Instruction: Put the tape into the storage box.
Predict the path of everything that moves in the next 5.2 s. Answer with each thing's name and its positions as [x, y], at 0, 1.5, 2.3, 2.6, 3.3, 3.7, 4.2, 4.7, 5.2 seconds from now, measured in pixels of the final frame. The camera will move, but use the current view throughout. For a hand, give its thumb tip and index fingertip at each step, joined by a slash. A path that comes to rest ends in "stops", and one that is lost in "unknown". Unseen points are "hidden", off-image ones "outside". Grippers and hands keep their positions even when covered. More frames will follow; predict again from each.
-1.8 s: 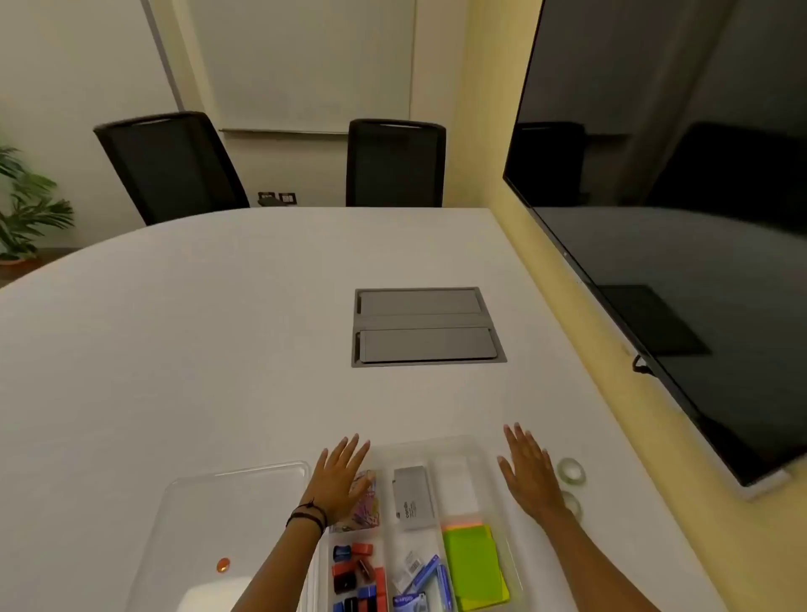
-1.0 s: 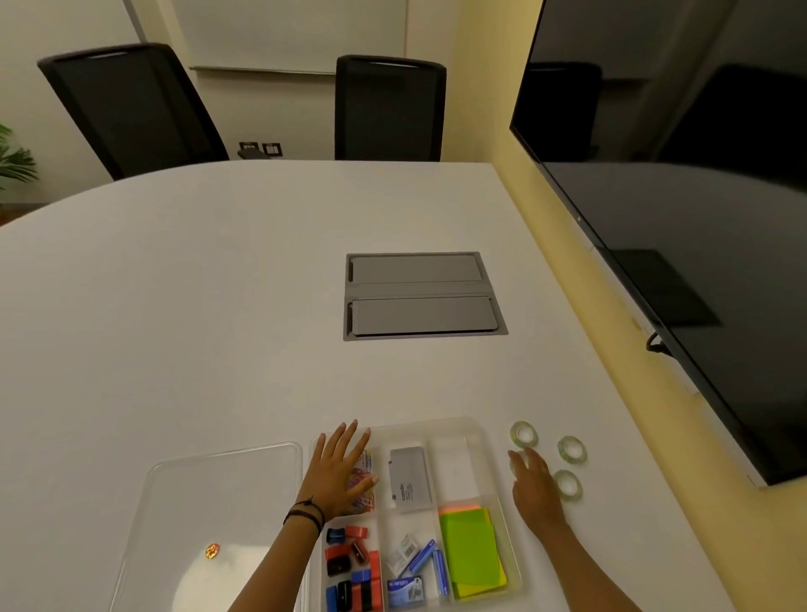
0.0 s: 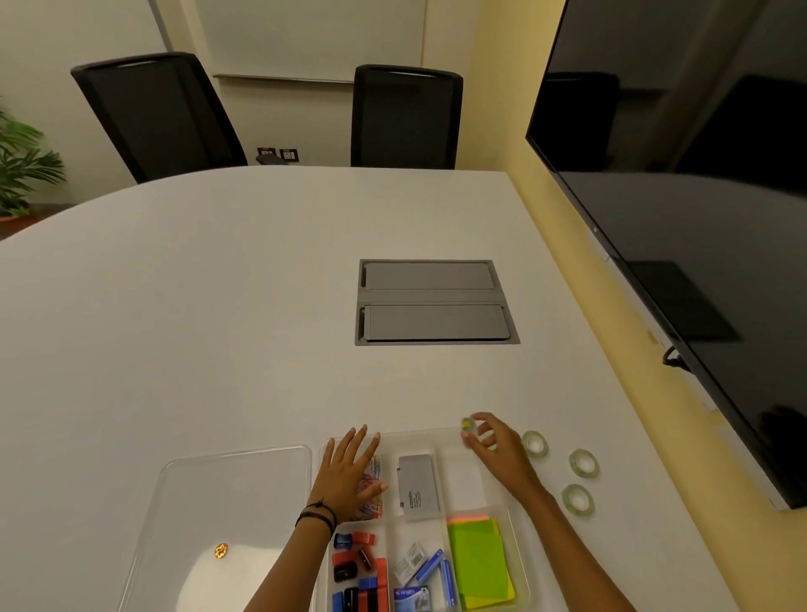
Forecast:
roll of clear tape: [470, 427] [448, 467] stops
roll of clear tape: [535, 444] [535, 444] [529, 467] [528, 468] [497, 429] [469, 465] stops
roll of clear tape: [577, 500] [577, 500] [577, 500] [577, 500] [577, 500] [577, 500] [577, 500] [576, 497] [563, 512]
left hand: [392, 483]/[377, 433] [385, 470]/[372, 423] [384, 469]/[373, 426] [383, 468]/[369, 424] [382, 466]/[369, 422] [384, 467]/[372, 421] [386, 470]/[375, 424] stops
right hand: [463, 433]/[468, 421] [500, 460]/[507, 437] [538, 482]/[533, 472] [537, 490]/[520, 454] [488, 438]/[494, 422] [474, 465]/[460, 446] [484, 454]/[466, 443] [571, 509]/[583, 476] [554, 536]/[561, 512]

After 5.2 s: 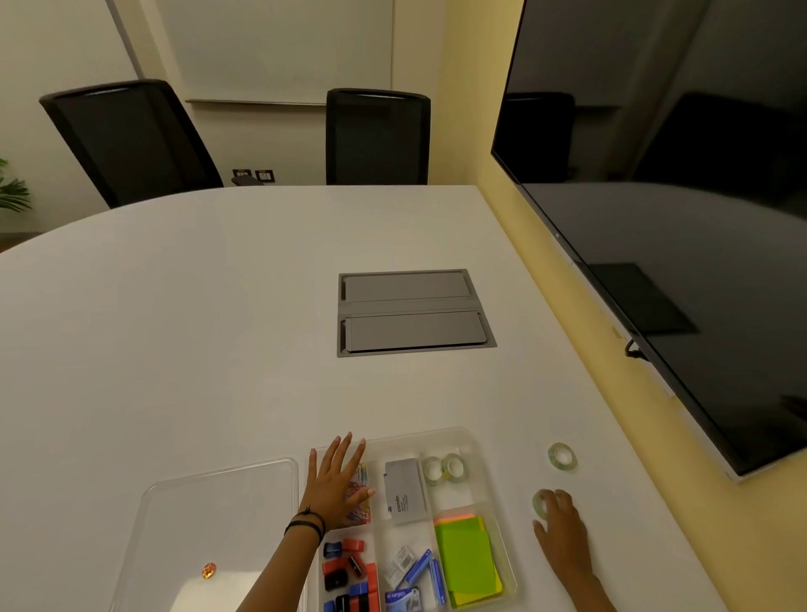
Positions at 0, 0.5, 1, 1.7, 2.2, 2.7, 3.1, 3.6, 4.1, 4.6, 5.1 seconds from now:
roll of clear tape: [545, 505] [526, 493] [448, 480] [440, 498] stops
roll of clear tape: [562, 456] [562, 456] [562, 456] [562, 456] [562, 456] [541, 474] [544, 485] [506, 458] [455, 478] [450, 488] hidden
right hand: [537, 528]/[543, 504] [515, 496]/[531, 480] [438, 480]/[449, 472] [471, 459]/[466, 460] [535, 485]/[549, 459] [528, 485]/[534, 457] [556, 498]/[540, 477] [494, 452]/[507, 452] [442, 484]/[446, 462] [442, 495]/[442, 481] [446, 470]/[441, 454]

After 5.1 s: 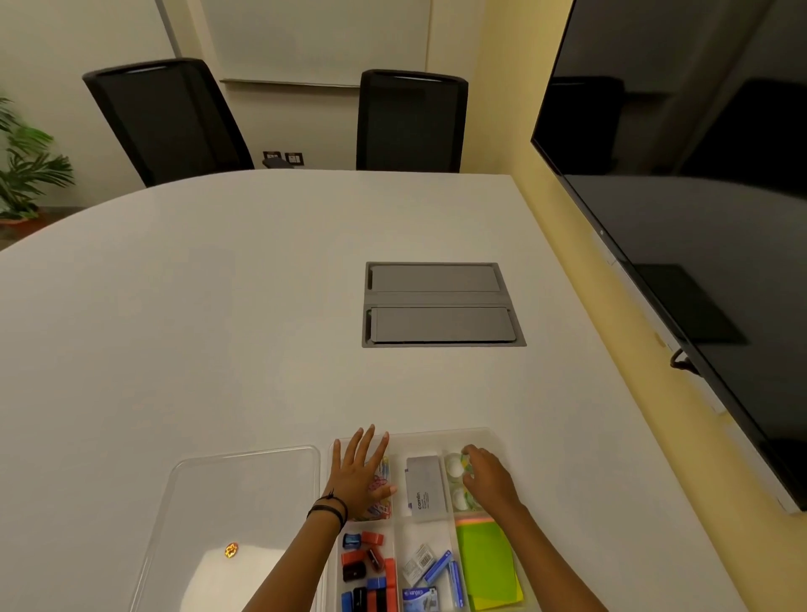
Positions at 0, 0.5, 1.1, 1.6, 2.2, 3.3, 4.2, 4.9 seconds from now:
left hand: [397, 486]/[385, 434] [404, 502]/[373, 414] [406, 500]/[369, 411] [400, 493]/[368, 410] [398, 496]/[372, 428] [399, 489]/[384, 424] [397, 485]/[390, 434] [396, 484]/[383, 435]
right hand: [470, 471]/[465, 454] [468, 457]/[462, 438] [452, 471]/[444, 454] [466, 466]/[455, 453] [462, 465]/[452, 450] [457, 462]/[461, 435] [471, 483]/[462, 475] [467, 488]/[467, 485]

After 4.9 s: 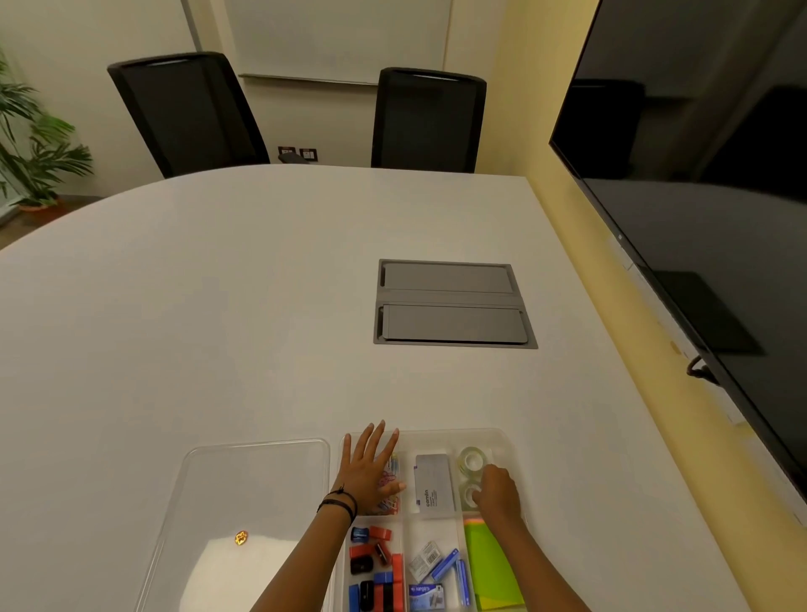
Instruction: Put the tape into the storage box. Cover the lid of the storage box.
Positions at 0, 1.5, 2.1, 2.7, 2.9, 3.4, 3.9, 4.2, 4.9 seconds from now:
left hand: [405, 480]/[395, 431] [409, 497]/[382, 411] [411, 498]/[383, 408] [404, 482]/[398, 426] [398, 470]/[386, 422] [321, 495]/[307, 459] [185, 606]/[160, 579] outside outside
right hand: [476, 488]/[477, 485] [489, 483]/[487, 487] [486, 483]/[487, 485] [486, 465]/[481, 468] [470, 459]/[462, 452] [381, 504]/[367, 499] [289, 600]/[280, 587] outside outside

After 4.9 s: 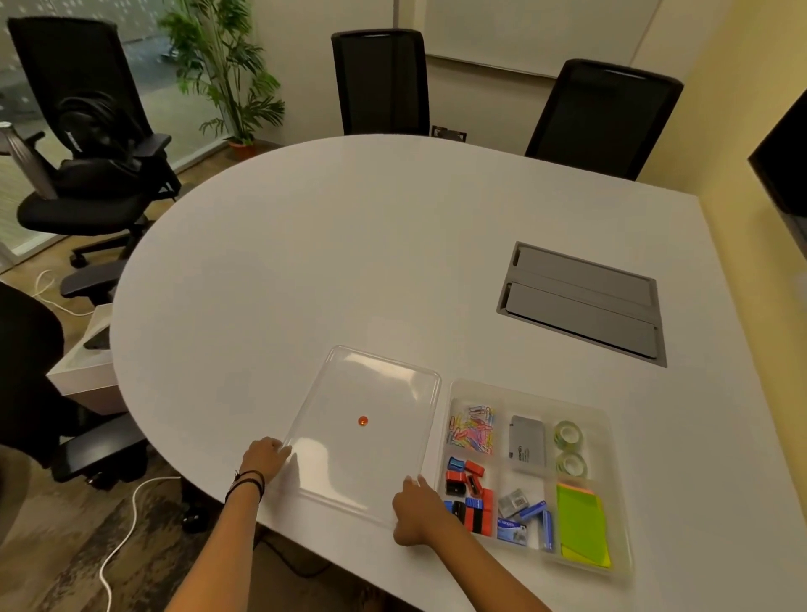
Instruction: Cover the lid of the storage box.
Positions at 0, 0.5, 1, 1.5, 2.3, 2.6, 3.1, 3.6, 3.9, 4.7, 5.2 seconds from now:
clear plastic lid with red sticker: [363, 421] [363, 422] [362, 422] [344, 424] [358, 366] [415, 374] [512, 436] [559, 453] [564, 459] [533, 462] [529, 464]
left hand: [286, 450]/[282, 468] [293, 445]/[276, 463] [294, 459]/[281, 450] [269, 460]/[274, 467] [239, 336]/[230, 343] [297, 318]/[295, 323] [421, 341]/[425, 346] [446, 443]/[437, 426] [445, 449]/[444, 429] [451, 432]/[446, 416] [449, 432]/[444, 410]
right hand: [405, 524]/[410, 510] [405, 518]/[408, 503] [396, 492]/[405, 463] [402, 477]/[403, 455] [498, 406]/[483, 394] [573, 397]/[560, 386] [638, 447]/[630, 438] [678, 502]/[669, 497] [679, 513]/[672, 510] [637, 504]/[632, 505] [623, 514]/[624, 513]

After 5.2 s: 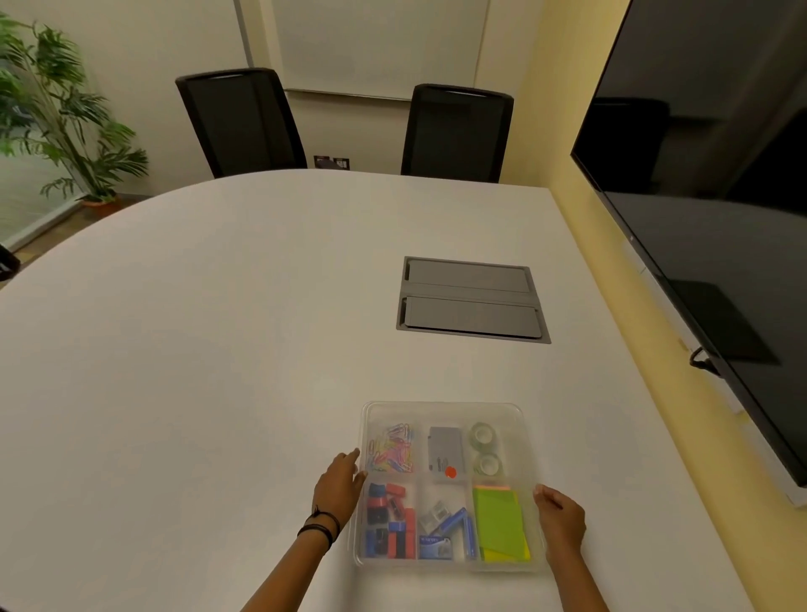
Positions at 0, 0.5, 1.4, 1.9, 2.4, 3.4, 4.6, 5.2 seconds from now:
left hand: [364, 467]/[356, 445] [358, 469]/[356, 455] [356, 468]/[357, 459] [365, 403]/[366, 407] [375, 397]/[375, 408] [443, 403]/[436, 405] [379, 474]/[361, 438] [379, 464]/[363, 439]
right hand: [535, 493]/[537, 491] [528, 492]/[529, 493] [523, 491]/[525, 494] [508, 437]/[512, 443] [504, 430]/[508, 440] [511, 402]/[514, 415] [520, 483]/[520, 489] [505, 475]/[510, 466]

